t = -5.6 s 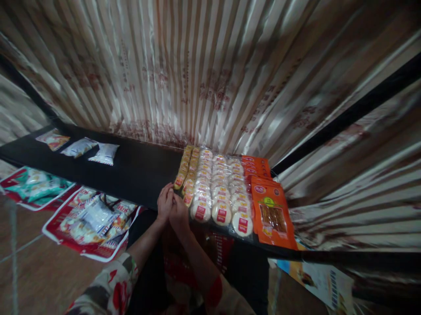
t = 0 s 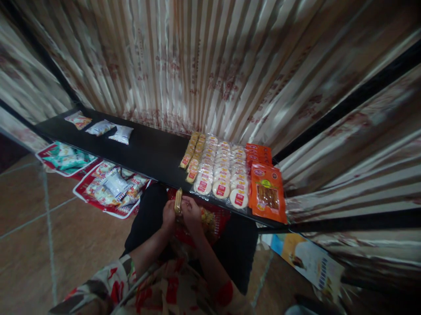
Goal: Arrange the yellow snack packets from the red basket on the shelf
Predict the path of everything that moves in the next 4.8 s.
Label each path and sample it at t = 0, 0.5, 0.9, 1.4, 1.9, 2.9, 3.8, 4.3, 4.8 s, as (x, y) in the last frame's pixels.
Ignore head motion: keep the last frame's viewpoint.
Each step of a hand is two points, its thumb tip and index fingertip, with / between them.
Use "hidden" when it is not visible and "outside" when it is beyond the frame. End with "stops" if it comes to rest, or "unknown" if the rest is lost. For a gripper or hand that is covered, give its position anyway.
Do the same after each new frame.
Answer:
yellow snack packet with red label: (178, 202) (177, 198) (176, 195) (176, 193) (176, 188) (181, 175) (183, 166) stops
left hand: (176, 202)/(178, 204) (171, 195)/(181, 199) (173, 193)/(180, 198) unknown
right hand: (183, 202)/(181, 199) (182, 203)/(178, 199) (180, 202)/(175, 199) (181, 200)/(176, 198) (180, 197)/(178, 192) (182, 187)/(183, 178) (180, 175)/(180, 171) stops

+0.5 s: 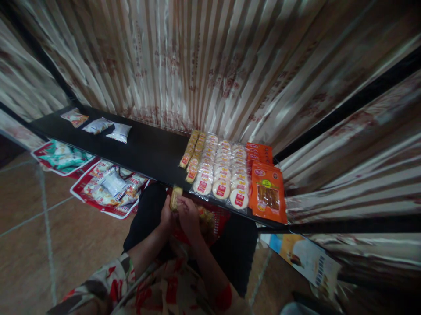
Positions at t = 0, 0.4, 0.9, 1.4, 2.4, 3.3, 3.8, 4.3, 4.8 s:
yellow snack packet with red label: (176, 198) (175, 195) (175, 193) (176, 187) (181, 175) (183, 165) stops
right hand: (181, 204)/(177, 200) (179, 202)/(174, 200) (180, 201)/(176, 199) (179, 197)/(177, 193) (181, 186)/(183, 177) (180, 175)/(180, 170) stops

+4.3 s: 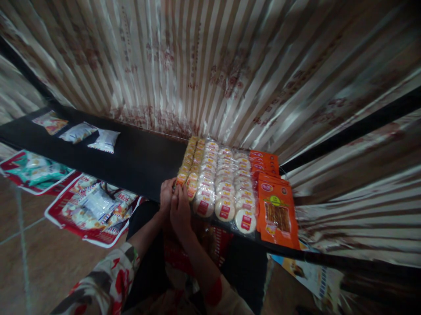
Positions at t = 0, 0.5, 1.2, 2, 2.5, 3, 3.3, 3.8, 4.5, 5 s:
left hand: (176, 188)/(178, 180) (176, 188)/(178, 181) (179, 183)/(179, 174) (180, 183)/(180, 173) (177, 161)/(179, 155) (184, 160)/(186, 155) (179, 151)/(181, 148) (190, 144)/(196, 141) (191, 137)/(198, 138) (184, 140)/(189, 141)
right hand: (175, 196)/(177, 185) (174, 196)/(177, 185) (179, 195)/(180, 182) (183, 201)/(188, 187) (199, 175)/(202, 163) (197, 172)/(200, 162) (202, 164)/(204, 156) (203, 160)/(205, 151) (206, 154)/(209, 148) (209, 154)/(212, 147)

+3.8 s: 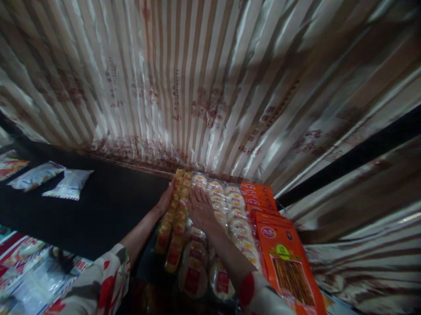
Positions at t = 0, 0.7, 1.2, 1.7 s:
left hand: (171, 182)/(179, 177) (174, 173)/(182, 172) (164, 177)/(172, 176) (152, 220)/(157, 206)
right hand: (187, 201)/(190, 189) (191, 191)/(194, 183) (194, 192)/(197, 183) (185, 240)/(189, 220)

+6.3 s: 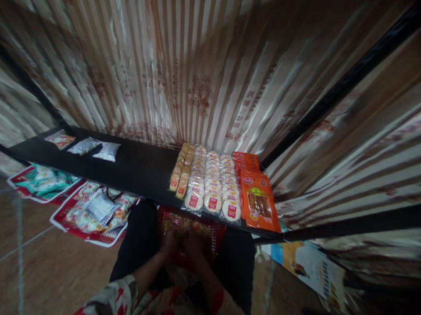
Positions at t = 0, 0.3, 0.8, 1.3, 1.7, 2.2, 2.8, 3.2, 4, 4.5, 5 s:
yellow snack packet with red label: hidden hidden (178, 231) (177, 228) (177, 225) (182, 229) (187, 232) (189, 232) (180, 218) (175, 209) (172, 203)
left hand: (179, 231)/(182, 234) (175, 228)/(178, 228) (173, 218)/(175, 220) (172, 214)/(174, 217) (172, 211)/(173, 215) (172, 221)/(174, 215) (179, 226)/(182, 228) (185, 238)/(186, 231) (172, 222)/(179, 224) (170, 217)/(174, 214) (171, 212)/(168, 206)
right hand: (187, 231)/(182, 235) (185, 226)/(180, 231) (180, 228)/(177, 224) (179, 231)/(176, 226) (180, 229)/(180, 224) (190, 227)/(191, 221) (193, 218)/(194, 217) (194, 216)/(193, 219) (187, 213)/(190, 206) (177, 216)/(179, 214) (174, 212)/(174, 207)

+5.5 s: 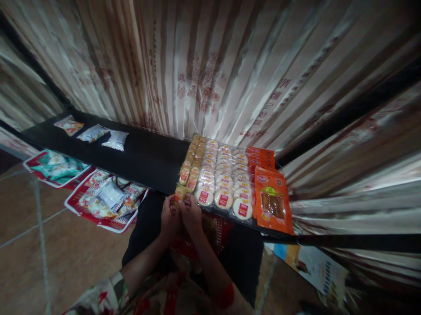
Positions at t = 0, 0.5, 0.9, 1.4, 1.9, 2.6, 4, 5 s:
yellow snack packet with red label: (180, 194) (179, 185) (180, 184) (181, 183) (183, 183) (184, 180) (187, 171) (186, 172)
left hand: (179, 205)/(175, 196) (176, 195)/(174, 188) (176, 193)/(176, 185) (177, 191)/(178, 184) (176, 192)/(179, 185) (177, 175)/(178, 169) (187, 177)/(183, 167) (187, 177)/(181, 167)
right hand: (181, 201)/(181, 196) (182, 193)/(184, 185) (183, 193)/(184, 185) (186, 194)/(185, 185) (186, 194)/(184, 186) (198, 184)/(200, 174) (196, 181)/(199, 172) (196, 181)/(199, 172)

